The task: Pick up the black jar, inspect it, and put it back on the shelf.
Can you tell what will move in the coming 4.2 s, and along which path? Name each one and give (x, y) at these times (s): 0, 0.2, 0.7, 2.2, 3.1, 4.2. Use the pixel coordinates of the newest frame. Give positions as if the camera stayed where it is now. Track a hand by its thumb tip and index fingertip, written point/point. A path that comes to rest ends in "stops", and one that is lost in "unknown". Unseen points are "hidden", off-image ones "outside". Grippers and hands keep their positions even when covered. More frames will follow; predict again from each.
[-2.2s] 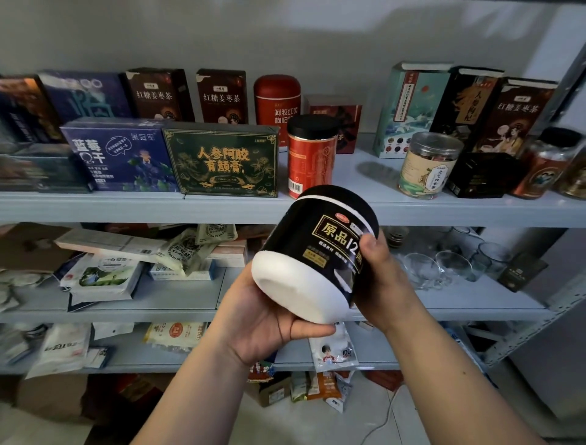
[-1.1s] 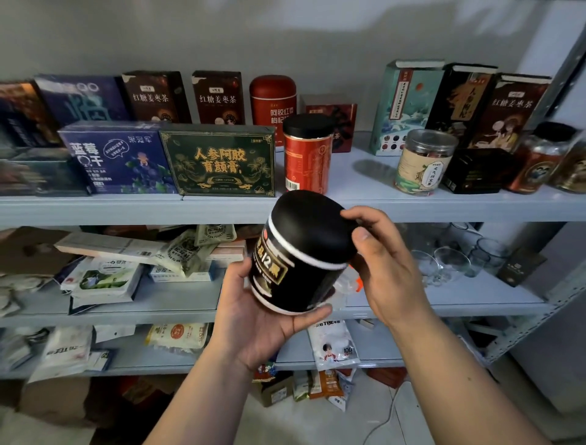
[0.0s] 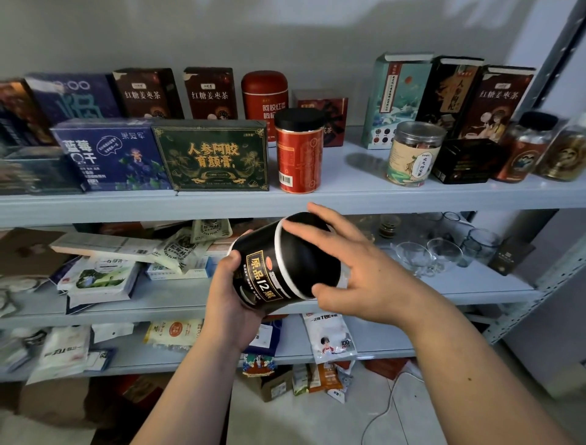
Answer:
black jar with white base: (267, 267) (272, 265) (267, 266) (271, 263) (271, 261) (268, 255)
black jar lid: (311, 252) (316, 253) (314, 253) (364, 231) (319, 246) (312, 245)
left hand: (242, 251)/(262, 237) (244, 252)/(263, 238) (245, 248)/(266, 238) (228, 249)/(277, 245) (239, 240)/(264, 231) (237, 234)/(267, 235)
right hand: (309, 291)/(285, 217) (295, 265)/(302, 200) (301, 273)/(287, 214) (366, 212)/(359, 177) (299, 276)/(304, 205) (293, 261)/(293, 209)

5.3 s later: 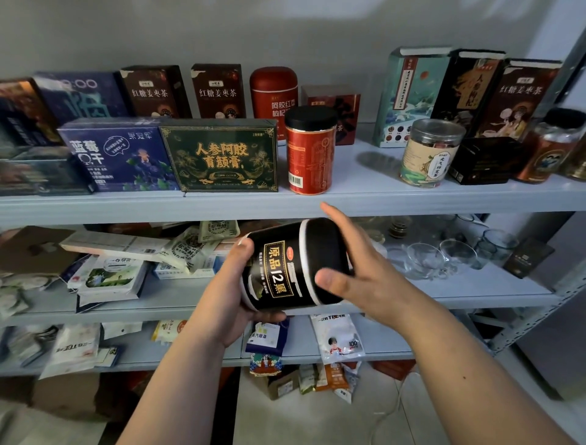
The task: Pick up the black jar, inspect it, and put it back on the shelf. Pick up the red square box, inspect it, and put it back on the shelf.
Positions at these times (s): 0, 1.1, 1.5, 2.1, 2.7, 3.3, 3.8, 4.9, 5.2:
black jar with white base: (285, 266) (324, 241) (371, 188) (362, 161) (378, 159) stops
black jar lid: (327, 255) (362, 211) (386, 152) (365, 129) (377, 126) stops
red square box: (335, 111) (335, 111) (335, 111) (335, 111) (335, 111) (341, 105) (347, 86) (482, 3) (452, 43)
left hand: (256, 235)/(278, 246) (284, 226)/(313, 226) (356, 216)/(348, 202) (359, 155)/(353, 121) (351, 93)/(348, 55) (359, 109)/(342, 91) (359, 105)/(353, 51) (472, 79)/outside (505, 46)/outside
right hand: (318, 279)/(319, 203) (358, 231)/(369, 186) (366, 184)/(394, 133) (356, 160)/(375, 114) (388, 95)/(386, 66) (402, 98)/(394, 82) (411, 96)/(402, 77) (459, 96)/outside (461, 108)/(478, 16)

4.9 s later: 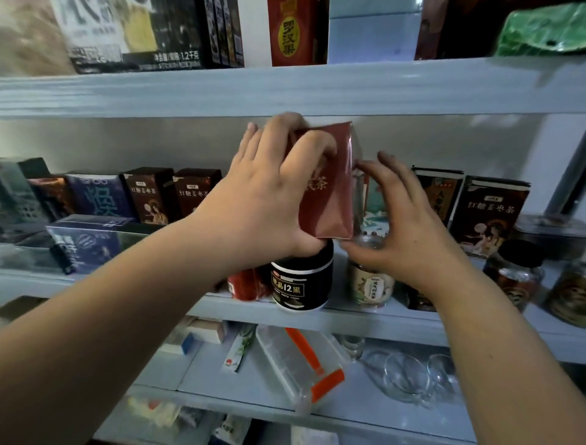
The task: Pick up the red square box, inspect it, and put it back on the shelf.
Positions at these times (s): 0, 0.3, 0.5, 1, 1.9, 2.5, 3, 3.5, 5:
red square box: (322, 182) (248, 235) (209, 267) (184, 328) (176, 343) (163, 367) (187, 361) (177, 374) (162, 386)
left hand: (331, 240)/(326, 148) (250, 264)/(261, 157) (121, 209)/(135, 171) (126, 375)/(119, 297) (130, 380)/(128, 358) (93, 384)/(173, 370) (136, 381)/(171, 380) (136, 391)/(134, 356) (121, 383)/(124, 373)
right hand: (339, 246)/(358, 161) (288, 281)/(308, 197) (252, 300)/(281, 232) (199, 359)/(247, 309) (212, 352)/(199, 322) (196, 362)/(211, 320) (223, 373)/(222, 325) (219, 393)/(219, 334) (190, 382)/(188, 351)

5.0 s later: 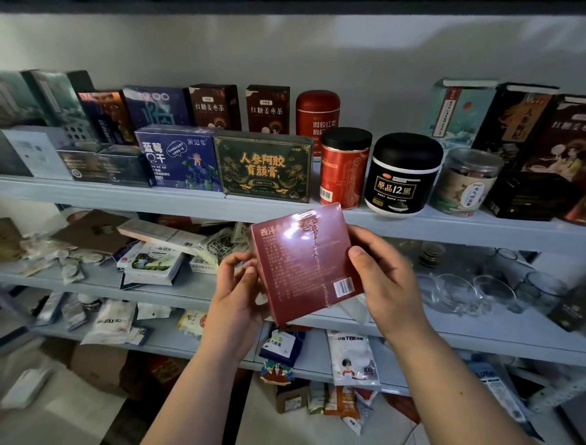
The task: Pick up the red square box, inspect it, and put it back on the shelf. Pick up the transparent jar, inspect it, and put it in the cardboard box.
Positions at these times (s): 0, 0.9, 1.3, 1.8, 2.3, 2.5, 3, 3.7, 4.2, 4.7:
red square box: (306, 262) (291, 264) (294, 275) (283, 269) (314, 266) (329, 253) (387, 145) (388, 85) (373, 132) (378, 134)
left hand: (258, 264)/(257, 257) (254, 274)/(292, 269) (244, 263)/(277, 267) (256, 271)/(279, 252) (286, 247)/(277, 228) (300, 235)/(286, 205) (342, 129)/(317, 84) (398, 125)/(373, 85) (425, 155)/(413, 116) (410, 185)/(417, 127)
right hand: (353, 249)/(343, 225) (338, 250)/(328, 225) (335, 272)/(335, 233) (322, 308)/(318, 261) (339, 320)/(327, 247) (353, 310)/(340, 217) (416, 199)/(428, 101) (403, 113)/(401, 54) (393, 126)/(380, 130) (438, 111)/(431, 70)

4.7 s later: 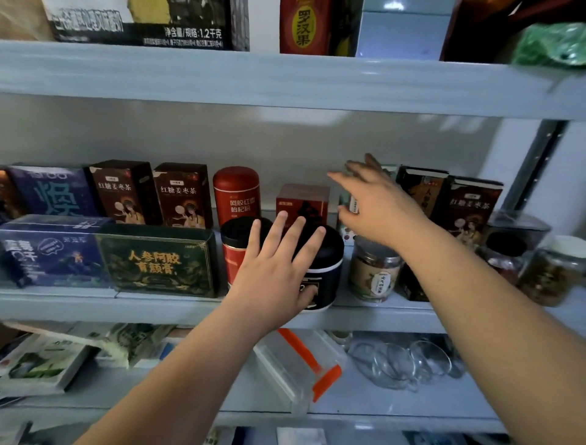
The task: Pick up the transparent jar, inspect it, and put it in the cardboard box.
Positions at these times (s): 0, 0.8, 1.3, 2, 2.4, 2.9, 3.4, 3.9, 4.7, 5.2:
transparent jar with cream label: (375, 271) (375, 271) (377, 262) (384, 255) (381, 255) (388, 252) (390, 249) (393, 248) (388, 257) (386, 257)
clear plastic jar lid: (375, 250) (375, 250) (380, 244) (383, 231) (381, 230) (391, 227) (397, 223) (400, 226) (400, 230) (388, 231)
left hand: (315, 284)/(317, 224) (400, 324)/(394, 254) (402, 281)/(345, 249) (386, 264)/(373, 244) (371, 259)/(376, 244) (395, 258)/(373, 243) (405, 267)/(366, 240) (413, 282)/(375, 239) (405, 281)/(372, 252) (372, 277)/(366, 257)
right hand: (337, 206)/(328, 167) (410, 313)/(414, 269) (418, 311)/(429, 266) (395, 283)/(398, 243) (389, 286)/(396, 250) (409, 258)/(401, 232) (414, 251)/(395, 237) (410, 254)/(393, 250) (416, 246)/(389, 255) (410, 272)/(406, 233)

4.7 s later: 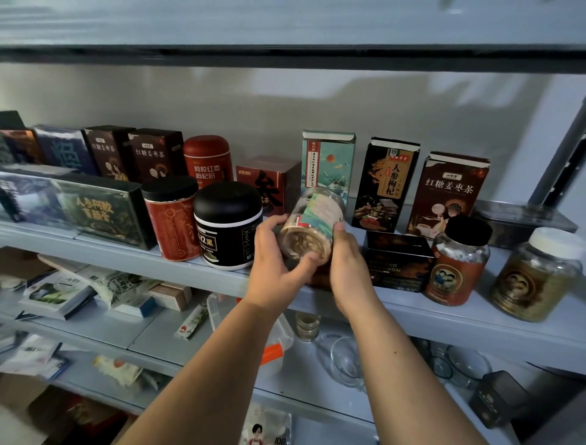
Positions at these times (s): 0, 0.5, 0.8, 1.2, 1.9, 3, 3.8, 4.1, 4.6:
transparent jar with cream label: (311, 228) (306, 226) (306, 227) (292, 278) (297, 340) (322, 357) (320, 345) (314, 344) (293, 357)
clear plastic jar lid: (323, 197) (306, 196) (308, 200) (293, 268) (323, 343) (372, 351) (379, 350) (374, 349) (343, 370)
left hand: (316, 252)/(288, 219) (283, 245)/(284, 224) (292, 243)/(287, 216) (310, 318)/(279, 251) (307, 380)/(297, 300) (317, 393)/(310, 312) (319, 409)/(306, 311) (318, 400)/(304, 304) (299, 409)/(307, 308)
right hand: (341, 217)/(323, 229) (320, 243)/(333, 203) (301, 257)/(329, 208) (311, 313)/(318, 258) (297, 374)/(308, 288) (345, 385)/(358, 307) (356, 380)/(366, 302) (353, 378)/(363, 305) (320, 413)/(337, 317)

